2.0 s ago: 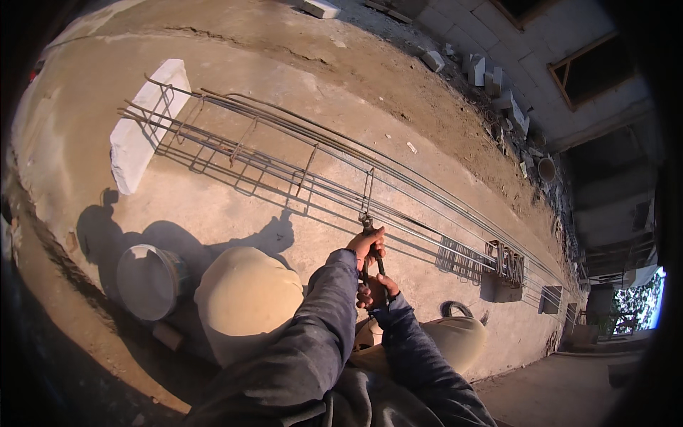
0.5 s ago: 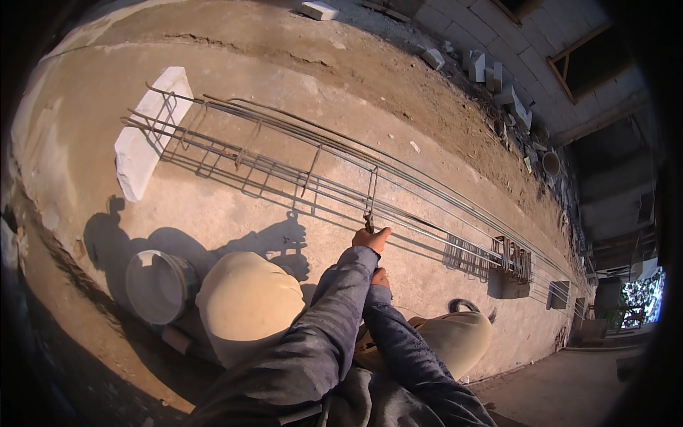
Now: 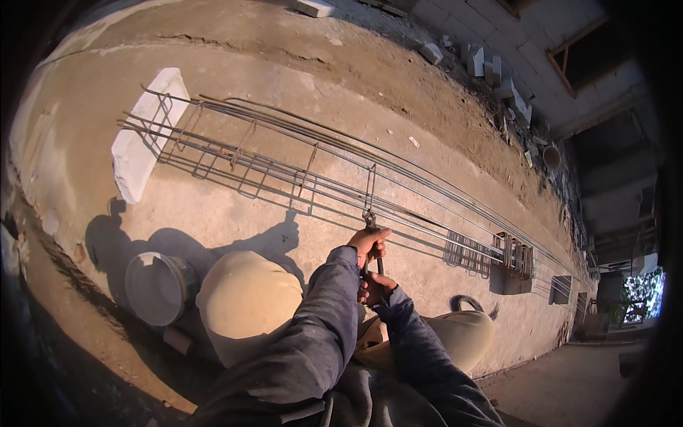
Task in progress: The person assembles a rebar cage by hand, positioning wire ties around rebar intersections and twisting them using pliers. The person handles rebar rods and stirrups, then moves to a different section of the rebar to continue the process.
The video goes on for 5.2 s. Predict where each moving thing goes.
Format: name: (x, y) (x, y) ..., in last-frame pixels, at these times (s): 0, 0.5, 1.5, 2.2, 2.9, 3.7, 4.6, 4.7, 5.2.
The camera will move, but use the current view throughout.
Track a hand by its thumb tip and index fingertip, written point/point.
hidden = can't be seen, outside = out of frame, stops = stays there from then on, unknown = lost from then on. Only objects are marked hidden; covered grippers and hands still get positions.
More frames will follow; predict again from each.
black tying pliers: (375, 254) (373, 245) (374, 251) (400, 213) (413, 348) (370, 348) (361, 357) (274, 322) hidden
thin tie wire: hidden hidden hidden hidden (365, 310) (407, 302) (475, 250) (492, 241) (487, 234)
left hand: (387, 230)/(384, 235) (386, 230)/(380, 235) (382, 225)/(380, 229) (396, 164)/(400, 158) (413, 317)/(437, 287) (385, 331)/(391, 252) (363, 359)/(375, 301) (282, 308)/(287, 248) (273, 266)/(272, 261)
right hand: (377, 273)/(362, 275) (356, 280)/(374, 272) (367, 276)/(384, 261) (434, 284)/(433, 277) (382, 317)/(362, 301) (416, 310)/(411, 300) (479, 262)/(471, 252) (489, 249)/(481, 241) (479, 239)/(476, 234)

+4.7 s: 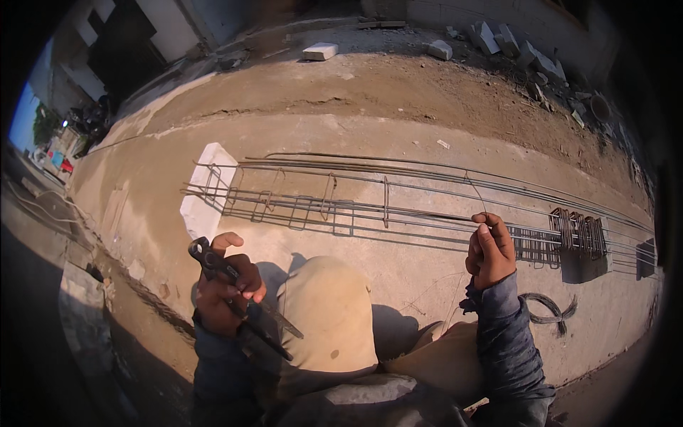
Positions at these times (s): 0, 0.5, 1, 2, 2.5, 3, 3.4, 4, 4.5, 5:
thin tie wire: (482, 218) (488, 212) (399, 182) (380, 180) (383, 185) (382, 186) (391, 174) (547, 244) (451, 217) (400, 232)
left hand: (241, 286)/(250, 249) (318, 287)/(318, 283) (389, 212)/(397, 216) (381, 204)/(371, 202) (383, 208)/(376, 206) (374, 195)/(379, 188) (376, 190)/(382, 172) (376, 191)/(383, 184) (380, 189)/(386, 186) (380, 193)/(386, 190)
right hand: (479, 227)/(471, 220) (478, 220)/(475, 215) (399, 181)/(402, 178) (394, 191)/(384, 175) (391, 189)/(388, 186) (389, 190)/(388, 187) (403, 173)/(402, 171) (607, 153)/(600, 141) (453, 201)/(451, 201) (406, 209)/(400, 206)

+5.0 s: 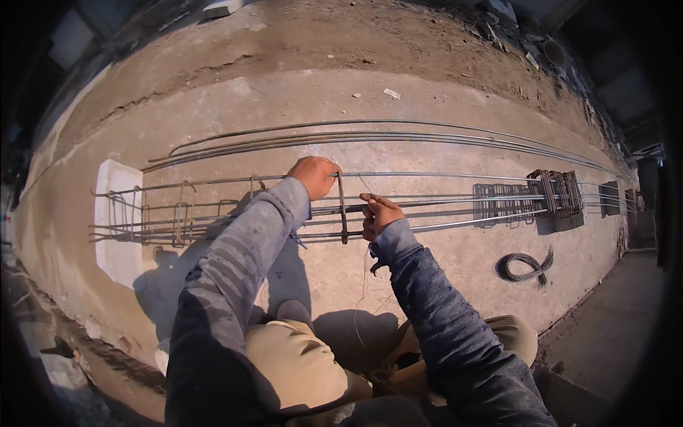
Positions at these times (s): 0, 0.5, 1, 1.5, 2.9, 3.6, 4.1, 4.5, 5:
thin tie wire: (368, 230) (345, 231) (318, 230) (350, 208) (354, 212) (361, 215) (363, 218) (366, 224) (340, 173)
left hand: (330, 177)/(337, 170) (331, 179)/(337, 172) (339, 173)/(338, 169) (347, 158)/(342, 159) (335, 180)/(336, 172) (338, 174)/(332, 178) (328, 184)/(323, 187) (329, 180)/(319, 184) (336, 180)/(332, 189)
right hand: (371, 198)/(362, 193) (344, 201)/(349, 195) (337, 192)/(340, 188) (345, 182)/(340, 180) (334, 176)/(337, 181) (341, 174)/(341, 183) (338, 172)/(338, 182) (339, 173)/(350, 181) (337, 176)/(348, 183)

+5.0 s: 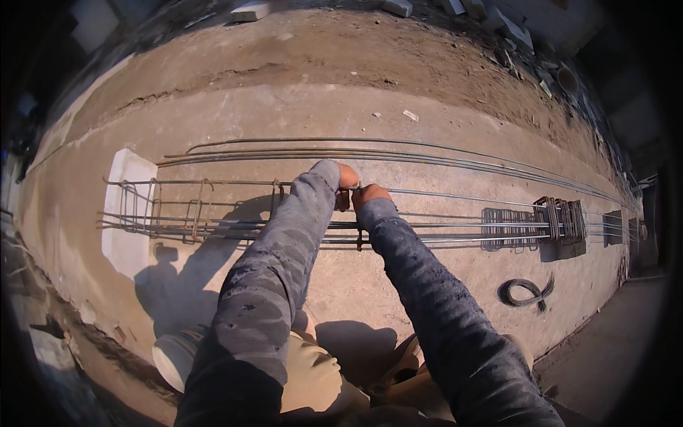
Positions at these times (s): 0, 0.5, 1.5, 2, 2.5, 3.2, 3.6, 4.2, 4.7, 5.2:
thin tie wire: (359, 190) (354, 190) (370, 178) (354, 162) (360, 173) (365, 178) (378, 198) (377, 187) (365, 183) (392, 188)
left hand: (354, 196)/(350, 204) (353, 184)/(344, 188) (358, 185)/(359, 180) (354, 177)/(355, 178) (355, 170)/(356, 173) (355, 175)/(354, 175) (358, 194)/(362, 188) (371, 216)/(369, 197) (343, 200)/(341, 196) (354, 188)/(360, 174)
right hand: (355, 192)/(365, 200) (351, 191)/(358, 200) (378, 174)/(378, 173) (353, 165)/(356, 154) (365, 185)/(365, 179) (371, 186)/(374, 184) (375, 178)/(379, 181) (378, 183)/(386, 176) (382, 180)/(379, 176) (410, 199)/(410, 192)

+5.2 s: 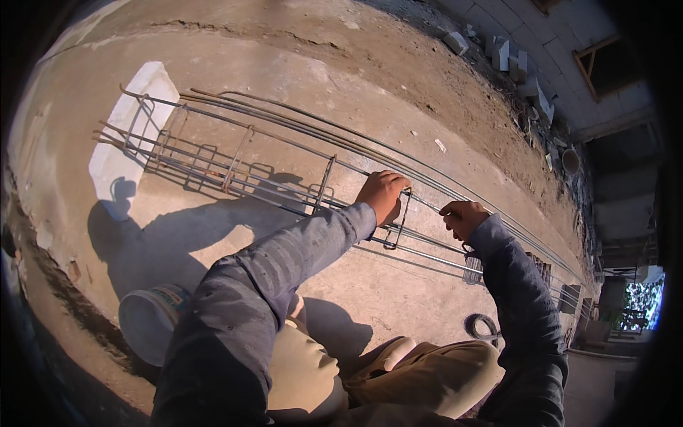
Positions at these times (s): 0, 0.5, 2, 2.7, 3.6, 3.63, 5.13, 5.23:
thin tie wire: (429, 204) (434, 197) (402, 180) (397, 150) (397, 154) stops
left hand: (394, 192)/(405, 182) (402, 188)/(411, 180) (384, 191)/(392, 187) (385, 193)/(381, 189) (376, 192)/(380, 191) (376, 192)/(381, 191) (379, 185)/(393, 187) (380, 186)/(393, 188)
right hand: (444, 219)/(442, 212) (459, 198)/(455, 197) (408, 213)/(412, 199) (399, 199)/(395, 190) (394, 202)/(391, 197) (395, 203)/(391, 197) (379, 240)/(384, 252) (383, 240)/(392, 242)

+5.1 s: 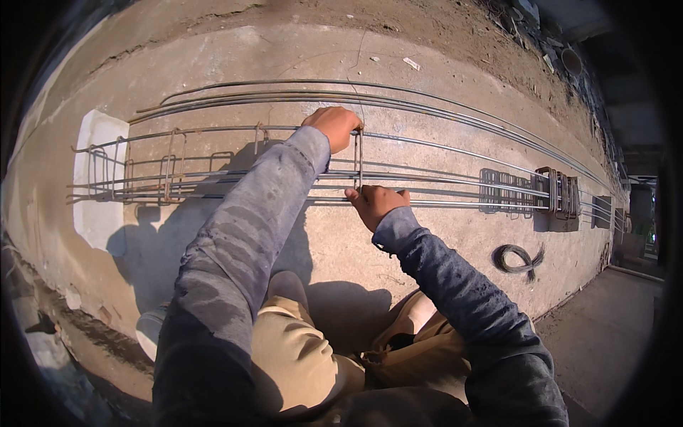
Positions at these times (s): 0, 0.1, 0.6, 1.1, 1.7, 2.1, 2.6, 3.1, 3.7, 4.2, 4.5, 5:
black tying pliers: hidden hidden hidden hidden hidden (365, 276) (431, 355) (449, 141) (419, 108) (412, 107) (405, 107) (412, 124)
thin tie wire: (353, 88) (353, 88) (360, 90) (368, 120) (357, 89) (356, 86) (360, 83) (352, 80) (357, 83) (343, 86) (341, 83) (367, 73)
left hand: (337, 130)/(356, 127) (338, 130)/(357, 128) (344, 128)/(357, 126) (349, 126)/(360, 126) (342, 131)/(358, 129) (345, 130)/(359, 130) (350, 130)/(363, 129) (347, 131)/(361, 130) (355, 131)/(359, 131) stops
right hand: (350, 194)/(365, 204) (353, 194)/(368, 192) (316, 290)/(314, 287) (246, 305)/(243, 302) (262, 262)/(257, 249) (357, 265)/(355, 252) (421, 396)/(425, 386) (479, 158)/(459, 151) (453, 118)/(438, 123) (439, 116)/(430, 121) (421, 111)/(420, 111) (423, 127)/(425, 114)

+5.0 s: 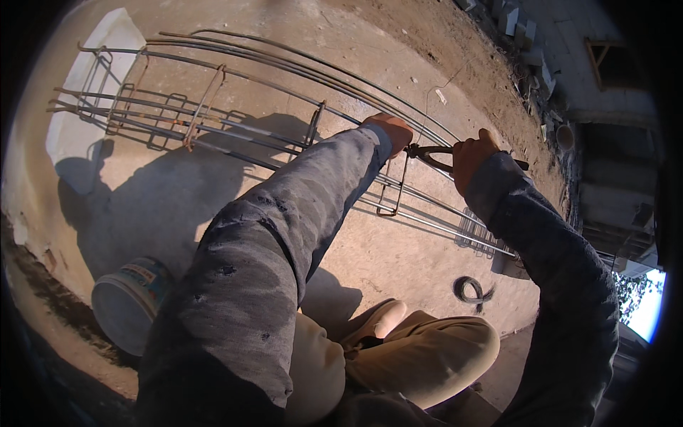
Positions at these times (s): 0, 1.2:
black tying pliers: (454, 158) (457, 178)
right hand: (464, 165)/(466, 154) (472, 206)/(461, 176)

